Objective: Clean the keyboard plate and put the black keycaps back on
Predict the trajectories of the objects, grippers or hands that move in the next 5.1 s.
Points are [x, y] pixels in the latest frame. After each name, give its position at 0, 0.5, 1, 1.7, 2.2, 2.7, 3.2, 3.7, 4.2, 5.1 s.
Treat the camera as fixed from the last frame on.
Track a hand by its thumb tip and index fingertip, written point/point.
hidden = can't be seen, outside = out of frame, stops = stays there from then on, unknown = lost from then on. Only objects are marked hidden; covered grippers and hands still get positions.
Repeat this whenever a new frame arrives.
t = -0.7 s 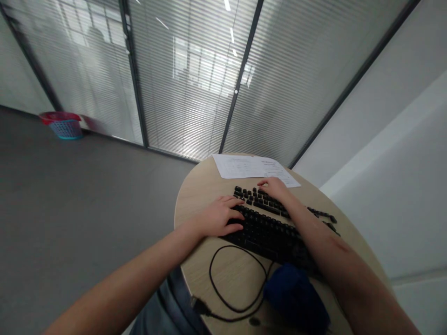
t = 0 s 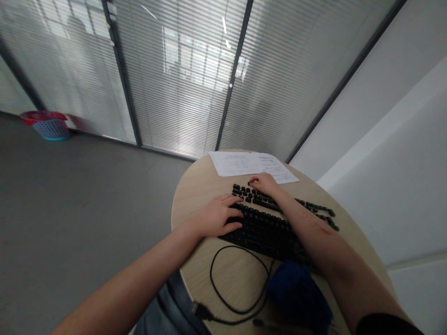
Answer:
black keycap: [250, 184] [251, 221] [250, 219] [250, 220] [249, 222] hidden hidden hidden hidden hidden
left hand: [241, 226]/[243, 218] [240, 210]/[239, 210] [240, 210]/[239, 212] [241, 213]/[240, 215] [242, 214]/[240, 216] [240, 220]/[244, 221] [238, 224]/[247, 222] [248, 235]/[250, 229] [241, 227]/[249, 223] [240, 212]/[245, 204]
right hand: [252, 183]/[250, 182] [251, 222]/[249, 222] [250, 222]/[248, 222] [249, 223]/[248, 223] [249, 223]/[248, 223] [250, 224]/[248, 225] [252, 225]/[248, 225] [267, 185]/[265, 185] [260, 187]/[259, 185] [262, 187]/[260, 185]

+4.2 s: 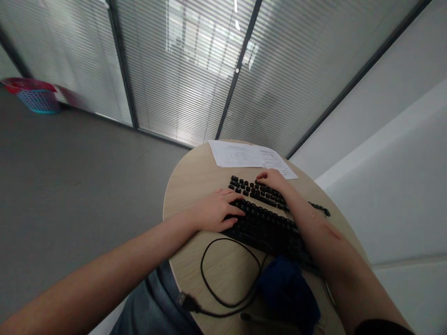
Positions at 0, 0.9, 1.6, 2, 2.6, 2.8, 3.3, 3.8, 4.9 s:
black keycap: [257, 182] [259, 178] [248, 216] [248, 216] [249, 218] hidden hidden hidden hidden
black keycap: hidden hidden [262, 183] [262, 183] [262, 183] [262, 183] [262, 183] [262, 183] [260, 211]
left hand: [236, 221]/[245, 217] [236, 205]/[241, 198] [229, 189]/[229, 187] [257, 166]/[253, 168] [244, 153]/[243, 163] [243, 153]/[243, 164] [239, 153]/[241, 166] [241, 155]/[240, 168] [244, 158]/[242, 171]
right hand: [258, 181]/[257, 180] [261, 181]/[258, 179] [250, 219]/[248, 219] [251, 219]/[248, 219] [252, 219]/[249, 220] [253, 218]/[251, 222] [283, 195]/[278, 192] [265, 181]/[264, 180] [263, 210]/[261, 210]

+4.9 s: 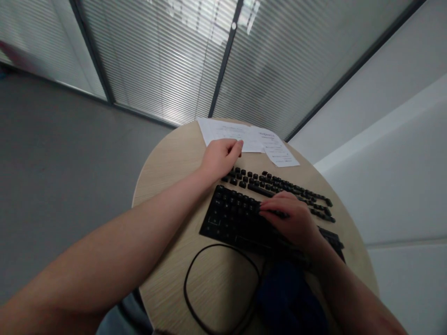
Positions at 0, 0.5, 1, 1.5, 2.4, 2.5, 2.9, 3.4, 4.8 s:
black keycap: [259, 209] [254, 218] [253, 218] hidden hidden hidden hidden hidden hidden
black keycap: [265, 173] [265, 173] [265, 173] [265, 173] [265, 173] [263, 171] [269, 167] [267, 220] [263, 221]
right hand: [263, 208]/[261, 208] [256, 219]/[254, 224] [255, 220]/[253, 222] [256, 221]/[251, 222] [267, 171]/[264, 169] [266, 172]/[262, 170] [270, 171]/[268, 170] [267, 222]/[265, 220] [262, 222]/[259, 226]

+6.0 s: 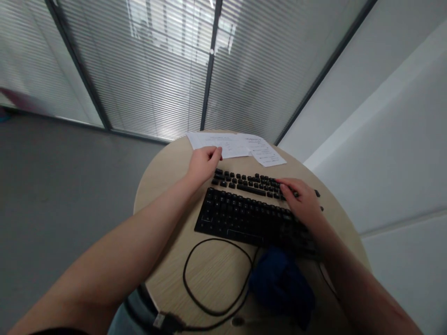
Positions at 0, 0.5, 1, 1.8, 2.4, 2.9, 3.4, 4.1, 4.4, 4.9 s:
black keycap: [257, 175] [257, 175] [255, 173] [255, 213] [256, 213] hidden hidden hidden hidden hidden
right hand: [279, 188]/[272, 184] [260, 173]/[259, 171] [257, 172]/[257, 171] [258, 215]/[255, 215] [258, 216]/[252, 219] [259, 218]/[252, 217] [262, 221]/[253, 217] [258, 220]/[254, 216] [254, 224]/[247, 213] [259, 218]/[254, 215]

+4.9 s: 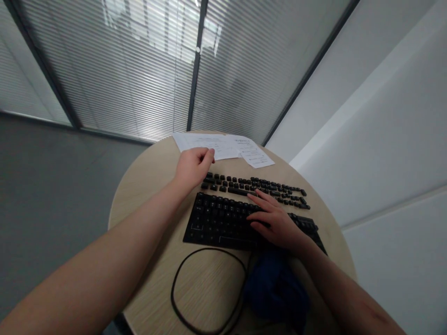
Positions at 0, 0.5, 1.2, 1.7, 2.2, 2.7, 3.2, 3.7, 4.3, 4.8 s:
black keycap: [253, 179] [253, 179] [251, 176] [258, 212] [254, 222] [254, 221] [255, 221] hidden hidden hidden
left hand: [213, 152]/[212, 165] [212, 152]/[212, 166] [213, 152]/[212, 166] [213, 154]/[212, 166] [212, 154]/[210, 166] [213, 155]/[210, 166] [239, 183]/[231, 191] [249, 216]/[254, 203] [250, 219]/[248, 204] [252, 219]/[247, 204]
right hand: [253, 223]/[248, 220] [260, 177]/[258, 177] [253, 177]/[250, 176] [260, 212]/[258, 210] [255, 224]/[253, 223] [255, 222]/[253, 221] [255, 223]/[252, 225] [260, 226]/[252, 223] [257, 224]/[251, 222] [276, 199]/[269, 198]

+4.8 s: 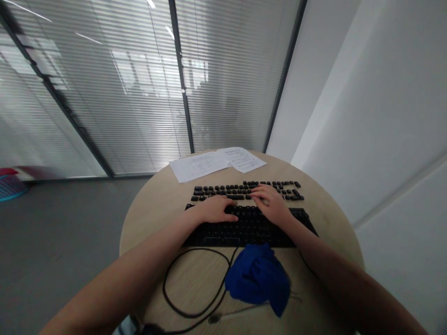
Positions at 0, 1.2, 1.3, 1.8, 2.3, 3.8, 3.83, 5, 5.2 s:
black keycap: [245, 183] [245, 183] [244, 181] [245, 213] [241, 219] hidden hidden hidden hidden
left hand: [237, 220]/[235, 207] [240, 216]/[234, 211] [240, 217]/[235, 210] [238, 215]/[234, 209] [234, 210]/[231, 208] [235, 220]/[243, 219] [233, 219]/[242, 220] [231, 215]/[242, 220] [231, 216]/[243, 219]
right hand: [255, 197]/[249, 198] [247, 182]/[245, 182] [246, 180]/[244, 180] [248, 216]/[246, 215] [244, 221]/[242, 223] [259, 184]/[256, 184] [259, 183]/[256, 183] [250, 180]/[249, 179] [256, 189]/[254, 187]

